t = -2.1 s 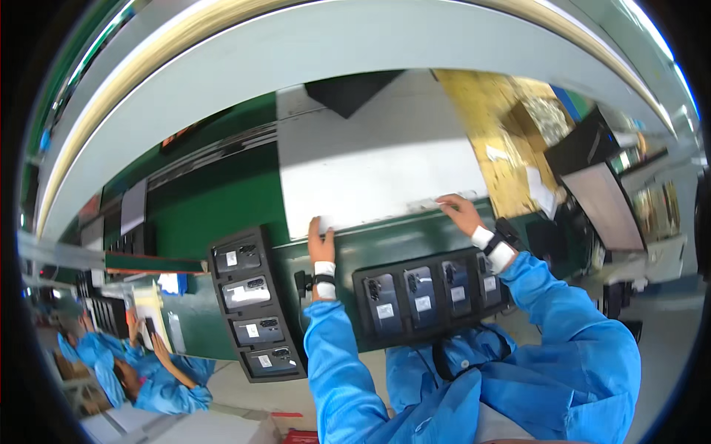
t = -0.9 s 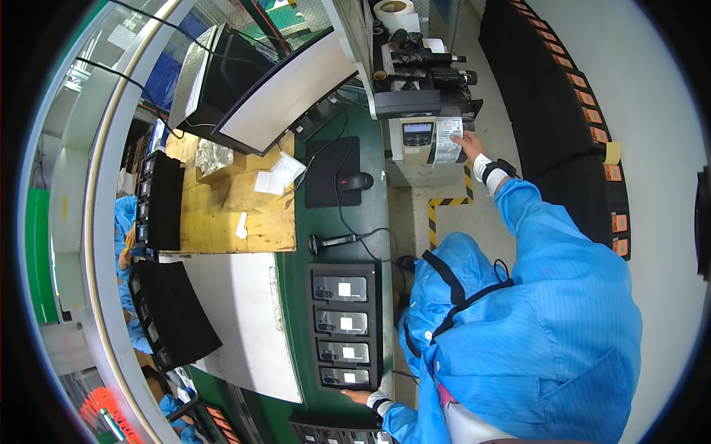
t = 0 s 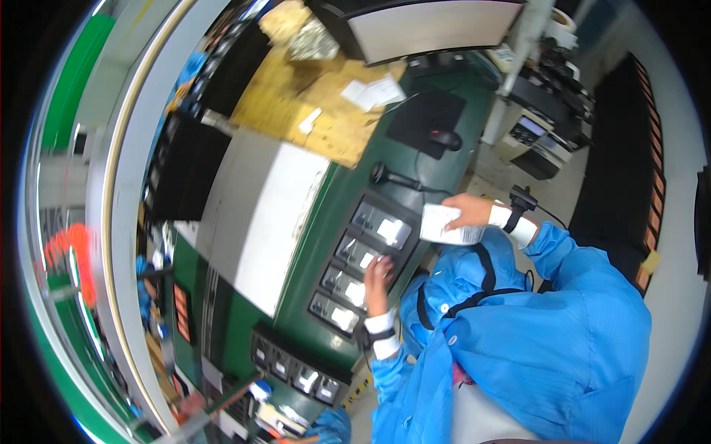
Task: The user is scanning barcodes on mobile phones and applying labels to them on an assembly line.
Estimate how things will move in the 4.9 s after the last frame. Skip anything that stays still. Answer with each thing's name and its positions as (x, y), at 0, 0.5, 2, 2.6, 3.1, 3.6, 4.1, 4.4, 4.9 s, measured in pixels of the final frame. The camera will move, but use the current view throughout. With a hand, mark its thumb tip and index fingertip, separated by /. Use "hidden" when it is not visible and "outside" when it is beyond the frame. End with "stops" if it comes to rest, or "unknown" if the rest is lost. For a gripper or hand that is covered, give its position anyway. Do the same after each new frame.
white printed label strip: (450, 225) (399, 273) (405, 247) (393, 263) (393, 263) (389, 275) (396, 281) (385, 278) (389, 274)
small white barcode label: hidden hidden (427, 204) (371, 211) (367, 206) hidden hidden hidden hidden
small white barcode label: hidden hidden hidden hidden hidden hidden hidden (401, 257) (399, 226)
grey smartphone with sticker: (382, 225) (382, 225) (373, 220) (368, 233) (370, 227) (375, 219) stops
left hand: (376, 267)/(379, 258) (360, 299)/(336, 291) (405, 227)/(403, 223) (391, 250)/(389, 249) (389, 252)/(387, 250) (381, 275)/(377, 272) (388, 276)/(385, 266) (379, 269)/(376, 269) (386, 263)/(385, 260)
right hand: (447, 229)/(443, 215) (421, 252)/(418, 245) (430, 195)/(426, 186) (385, 215)/(377, 204) (386, 217)/(376, 204) (397, 260)/(400, 253) (383, 264)/(387, 260) (383, 250)/(385, 248) (402, 218)/(400, 212)

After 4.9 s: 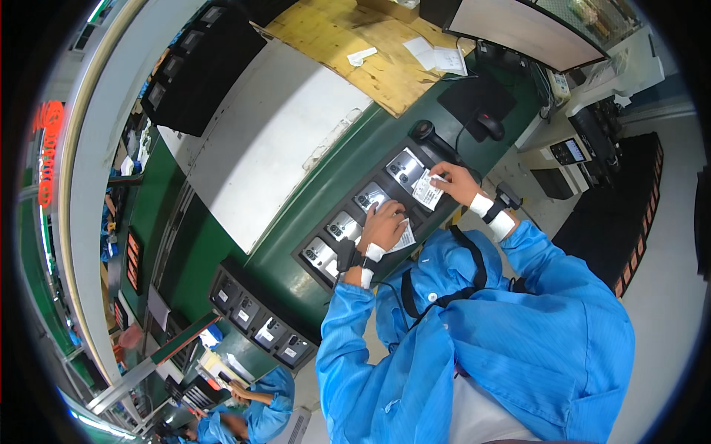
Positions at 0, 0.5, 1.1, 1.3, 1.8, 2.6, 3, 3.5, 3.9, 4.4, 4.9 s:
white printed label strip: (403, 236) (399, 240) (393, 247) (385, 250) (389, 262) (376, 254) (386, 258) (370, 265) (375, 263) (381, 251) (384, 251)
small white barcode label: (428, 190) (391, 186) hidden hidden hidden hidden hidden hidden hidden hidden hidden
small white barcode label: hidden hidden hidden hidden hidden (396, 235) (403, 206) (349, 220) hidden hidden hidden
grey smartphone with sticker: (344, 229) (344, 229) (344, 229) (344, 229) (344, 229) (344, 229) (343, 231) (330, 247) (333, 244) (319, 257) (319, 257)
left hand: (406, 223)/(404, 220) (399, 235)/(398, 233) (392, 240)/(390, 237) (382, 239)/(378, 239) (384, 259)/(382, 249) (376, 249)/(374, 247) (385, 244)/(382, 242) (369, 261)/(368, 259) (371, 258)/(371, 256) (377, 255)/(375, 247) (383, 256)/(378, 251)
right hand: (434, 183)/(433, 177) (406, 182)/(400, 176) (395, 205)/(386, 192) (397, 249)/(397, 240) (384, 243)/(385, 239) (392, 228)/(394, 222) (406, 197)/(405, 193) (365, 225)/(359, 211) (370, 229)/(357, 217) (388, 255)/(388, 247) (394, 246)/(391, 243)

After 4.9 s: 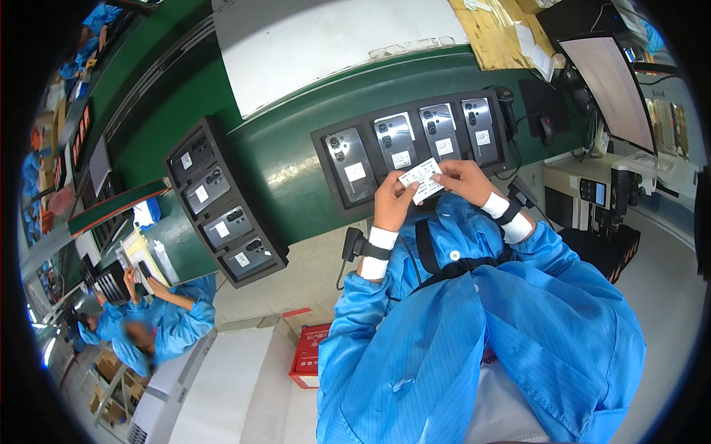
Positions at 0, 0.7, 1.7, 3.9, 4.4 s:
black handheld barcode scanner: (508, 108) (508, 108) (508, 108) (496, 105) (498, 140)
white printed label strip: (421, 180) (425, 174) (352, 150) hidden hidden
grey smartphone with sticker: (351, 165) (351, 160) (332, 169) (301, 67) (301, 67)
left hand: (417, 184)/(412, 177) (355, 170)/(346, 160) (349, 181)/(329, 165) (319, 158)/(312, 157) (316, 156)/(310, 156)
right hand: (437, 179)/(433, 175) (440, 172)/(434, 160) (363, 151)/(358, 129) (493, 115)/(509, 100) (500, 154)/(507, 129)

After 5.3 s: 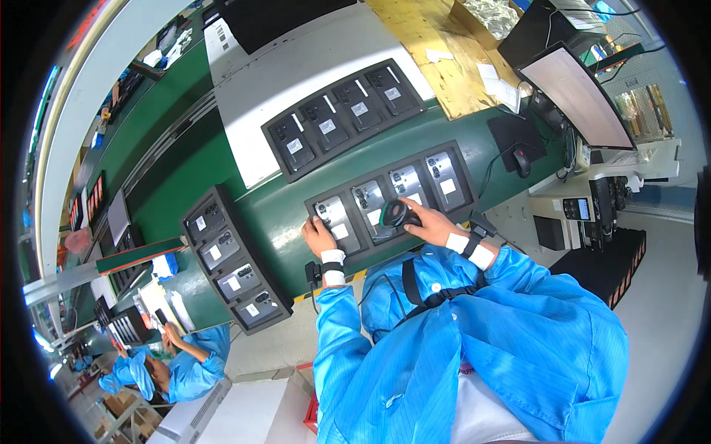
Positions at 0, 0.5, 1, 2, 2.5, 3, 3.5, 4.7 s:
black handheld barcode scanner: (398, 215) (367, 227) (386, 214) (476, 145) (477, 152) stops
right hand: (409, 228)/(402, 197) (381, 238)/(368, 207) (399, 229)/(390, 198) (479, 154)/(491, 139) (464, 174)/(467, 168) stops

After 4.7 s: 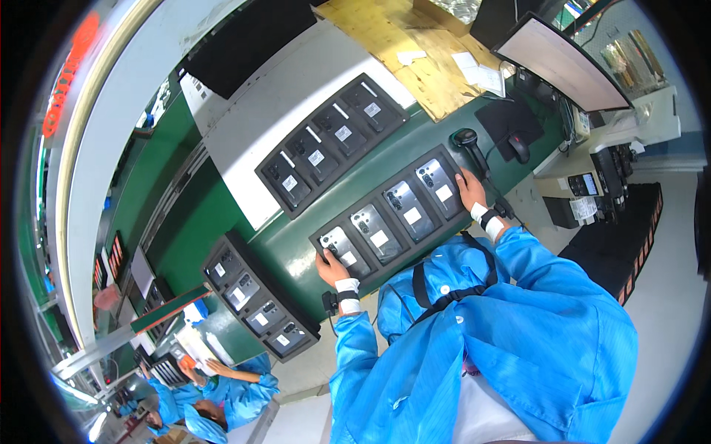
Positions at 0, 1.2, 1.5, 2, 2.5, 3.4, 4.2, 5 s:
white printed label strip: (583, 208) (583, 208) (583, 208) (583, 208) (583, 208) (574, 213) (587, 213) (575, 225)
left hand: (326, 250)/(321, 248) (295, 217)/(284, 211) (311, 265)/(303, 268) (318, 270)/(317, 273) (316, 270)/(314, 273) (322, 258)/(314, 263) (325, 256)/(315, 261) (321, 263)/(309, 268)
right hand: (459, 175)/(460, 167) (443, 176)/(445, 169) (442, 176)/(444, 169) (441, 178)/(441, 169) (443, 178)/(444, 167) (566, 221)/(558, 217) (580, 204)/(576, 206) (559, 218)/(555, 221)

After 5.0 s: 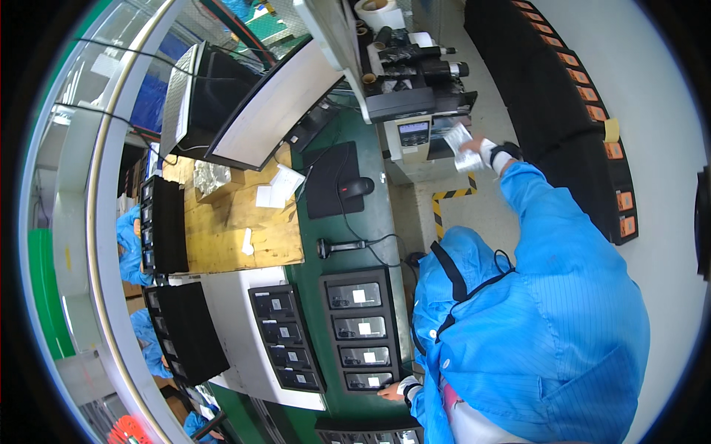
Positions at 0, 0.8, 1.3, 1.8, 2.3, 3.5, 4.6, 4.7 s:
white printed label strip: (462, 148) (369, 354) (367, 371) (367, 369) (366, 367) (362, 348) (356, 366) (357, 364)
grey smartphone with sticker: (354, 295) (354, 295) (354, 295) (354, 295) (354, 295) (347, 312) (346, 303) (346, 303)
left hand: (374, 386)/(375, 393) (375, 366)/(367, 366) (387, 331)/(387, 328) (387, 328)/(385, 325) (385, 327)/(384, 326) (378, 306)/(374, 303) (376, 318)/(375, 316) (378, 317)/(375, 315)
right hand: (456, 149)/(459, 152) (399, 309)/(394, 302) (392, 324)/(388, 319) (384, 322)/(388, 316) (384, 316)/(387, 311) (345, 285)/(343, 284) (511, 215)/(518, 217) (511, 218)/(517, 220)

